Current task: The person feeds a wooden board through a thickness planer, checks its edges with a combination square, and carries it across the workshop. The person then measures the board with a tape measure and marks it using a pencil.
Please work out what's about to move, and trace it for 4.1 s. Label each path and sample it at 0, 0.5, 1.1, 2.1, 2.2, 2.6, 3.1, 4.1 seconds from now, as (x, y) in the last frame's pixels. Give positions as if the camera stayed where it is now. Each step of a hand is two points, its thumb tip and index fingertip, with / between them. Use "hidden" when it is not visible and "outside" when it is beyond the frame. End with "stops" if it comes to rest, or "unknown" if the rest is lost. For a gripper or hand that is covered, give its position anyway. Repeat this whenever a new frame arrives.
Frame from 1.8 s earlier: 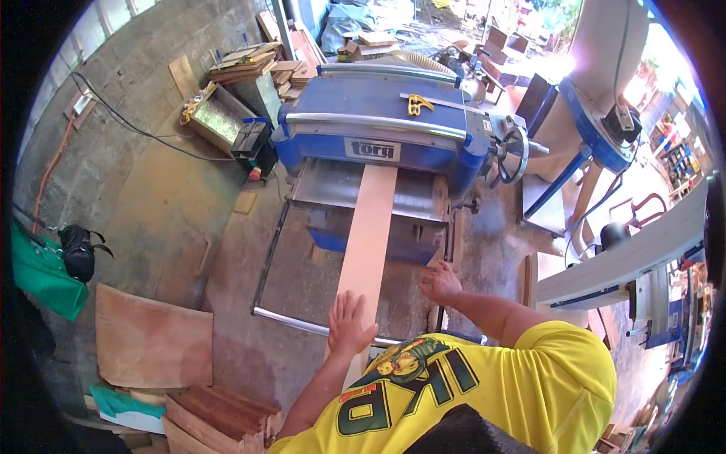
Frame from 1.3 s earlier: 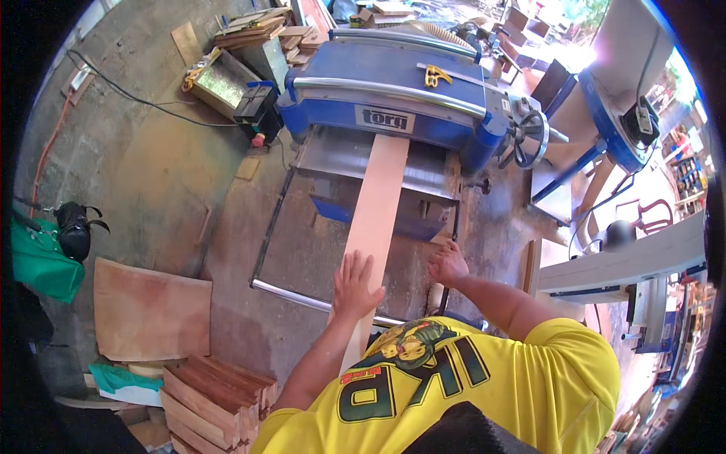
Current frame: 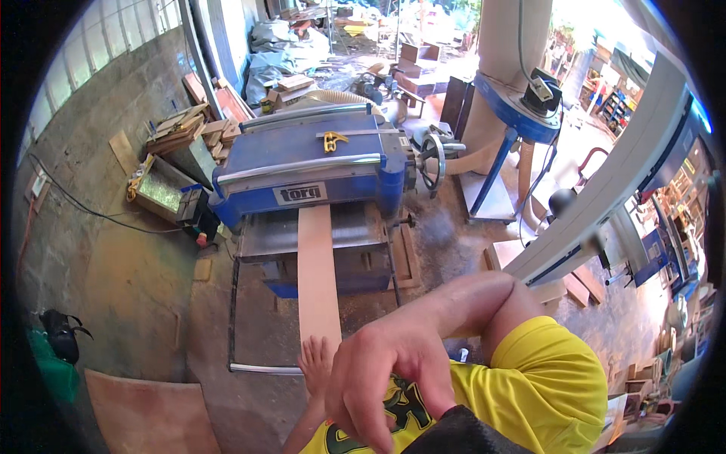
long pale wooden board: (318, 284) (322, 273) (324, 273) (323, 265) (324, 264) (324, 260) (324, 253) (318, 237)
left hand: (343, 363)/(322, 340) (354, 343)/(327, 319) (347, 329)/(324, 306) (353, 374)/(330, 352) (353, 371)/(331, 349) (352, 360)/(331, 338) (350, 343)/(329, 321) (345, 314)/(322, 292)
right hand: (429, 428)/(381, 433) (337, 376)/(308, 368) (397, 329)/(392, 309) (394, 324)/(390, 310) (394, 324)/(389, 310) (394, 323)/(390, 310) (396, 322)/(391, 309) (392, 318)/(388, 303)

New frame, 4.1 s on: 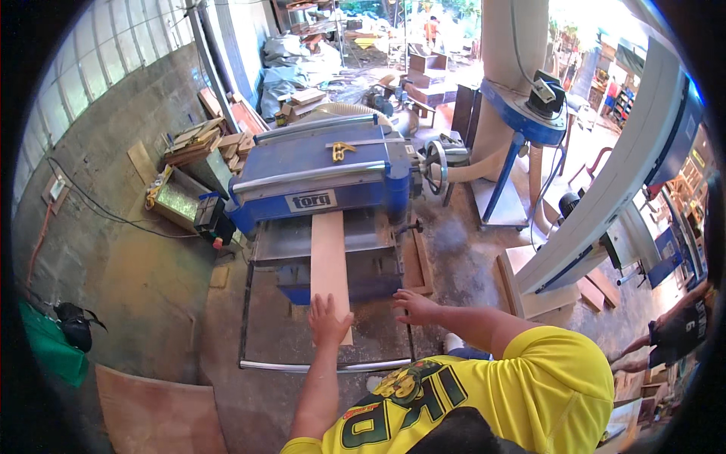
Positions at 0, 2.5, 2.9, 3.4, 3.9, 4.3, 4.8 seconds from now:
long pale wooden board: (328, 244) (341, 117) (341, 117) (341, 117) (341, 118) (337, 128) (336, 128)
left hand: (351, 315)/(329, 294) (388, 175)/(363, 171) (385, 132)/(363, 125) (352, 128)/(335, 130) (354, 132)/(341, 134) stops
right hand: (398, 321)/(394, 305) (451, 166)/(448, 165) (406, 127)/(409, 129) (344, 121)/(344, 128) (327, 130)/(326, 141) (324, 132)/(327, 142) (328, 140)/(329, 149)

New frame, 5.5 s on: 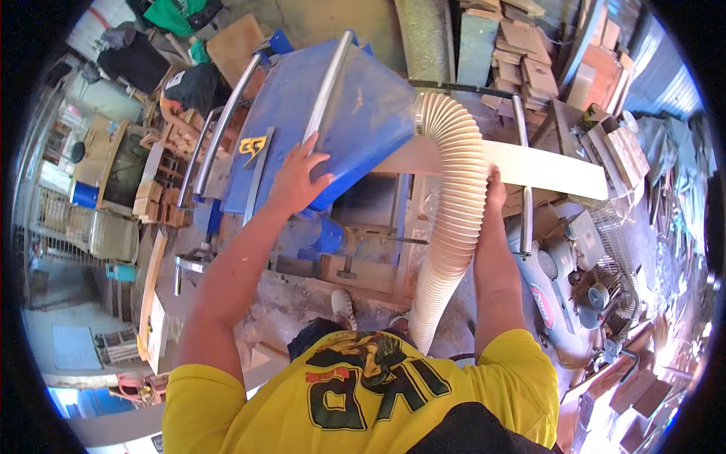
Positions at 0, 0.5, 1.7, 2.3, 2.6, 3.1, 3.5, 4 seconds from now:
long pale wooden board: (425, 155) (412, 172) (504, 165) (508, 165) (503, 166) (522, 169) (521, 168) (572, 211)
left hand: (333, 179)/(330, 158) (350, 173)/(346, 152) (334, 176)/(334, 155) outside outside (335, 158)/(325, 126) (335, 164)/(323, 132) (333, 162)/(325, 135)
right hand: (498, 168)/(488, 183) (439, 140)/(411, 148) (494, 170)/(480, 175) (502, 167)/(488, 179) (488, 175)/(477, 188) (556, 174)/(549, 176) (566, 181)/(561, 184) (614, 258)/(608, 253)

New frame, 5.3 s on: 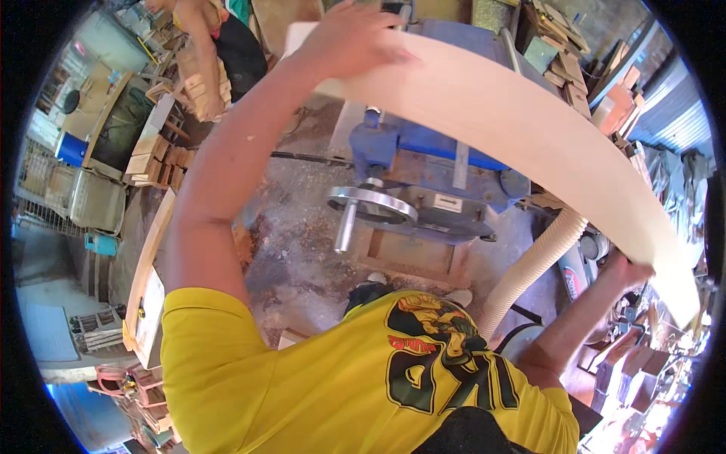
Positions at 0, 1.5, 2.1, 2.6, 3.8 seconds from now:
long pale wooden board: (516, 125) (368, 80) (324, 85) (311, 91) (328, 96)
yellow combination square with steel ruler: (462, 165) (467, 138) (309, 109) (295, 108) (484, 114)
left hand: (399, 55)/(386, 25) (330, 65)/(332, 75) (307, 67)/(309, 91) (288, 79)/(291, 104) (289, 86)/(291, 108)
right hand: (660, 260)/(656, 235) (484, 177)/(501, 181) (303, 132)/(324, 132) (289, 120)/(309, 118) (418, 116)/(431, 134)

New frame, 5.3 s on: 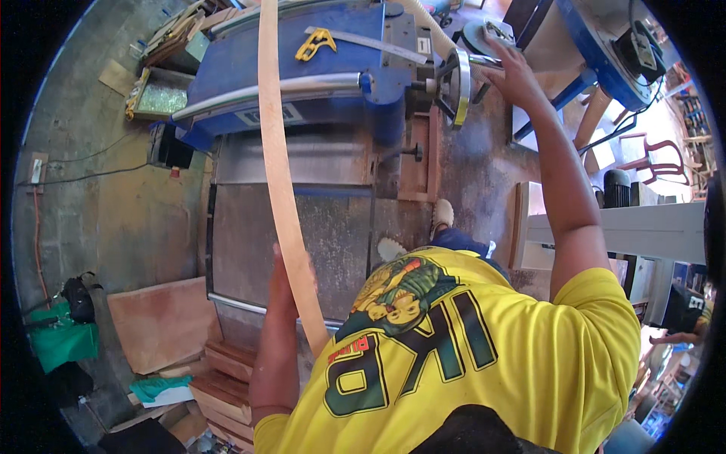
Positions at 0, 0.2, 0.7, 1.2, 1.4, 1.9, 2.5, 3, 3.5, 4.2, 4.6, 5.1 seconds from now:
long pale wooden board: (279, 176) (284, 198) (294, 245) (284, 241) (274, 254) (283, 278) (294, 261) (297, 252) (290, 263) (287, 266) (287, 256) (286, 236)
left hand: (272, 247)/(306, 260) (275, 252)/(308, 264) (286, 298)/(314, 300) (283, 341)/(283, 338) (279, 364)/(278, 358) (283, 387)/(279, 383) (289, 353)/(288, 352) (285, 342)/(284, 341) (290, 336)/(269, 321) (295, 317)/(275, 298) (295, 299)/(273, 280) (302, 275)/(275, 258)
right hand: (488, 69)/(489, 41) (495, 78)/(504, 50) (431, 143)/(429, 107) (286, 176)/(288, 171) (277, 230)/(278, 225) (291, 264)/(292, 264) (302, 216)/(308, 222) (350, 267)/(360, 250) (357, 264)/(362, 261) (360, 263)/(364, 263) (359, 260)/(364, 257) (353, 271)/(358, 264)

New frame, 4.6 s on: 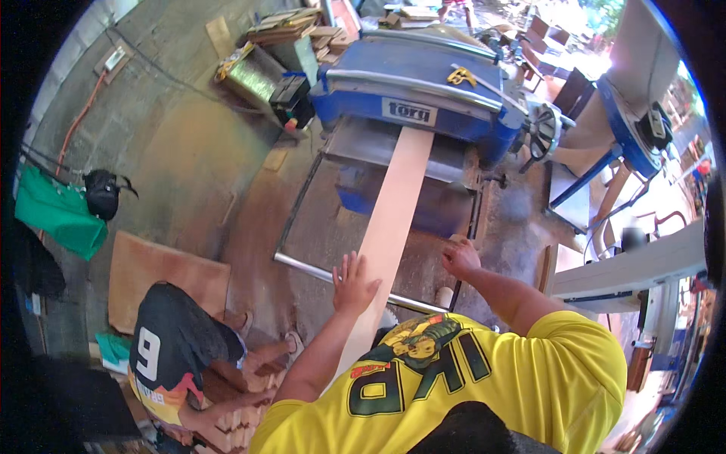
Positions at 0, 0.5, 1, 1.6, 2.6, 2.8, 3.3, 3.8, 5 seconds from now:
long pale wooden board: (387, 236) (394, 220) (385, 232) (386, 221) (399, 180) (405, 170) (406, 164) (412, 160) (444, 189)
left hand: (378, 282)/(362, 257) (391, 261)/(370, 237) (389, 247)/(361, 233) (390, 226)/(364, 210) (402, 205)/(377, 188) (405, 198)/(380, 181) (404, 182)/(381, 170) (399, 163)/(377, 156) (457, 92)/(443, 98)
right hand: (445, 258)/(449, 258) (442, 265)/(444, 261) (529, 298)/(531, 297) (522, 295)/(522, 295) (510, 240)/(511, 242) (507, 236)/(510, 237) (510, 235)/(511, 232) (522, 246)/(524, 248) (562, 230)/(562, 232)

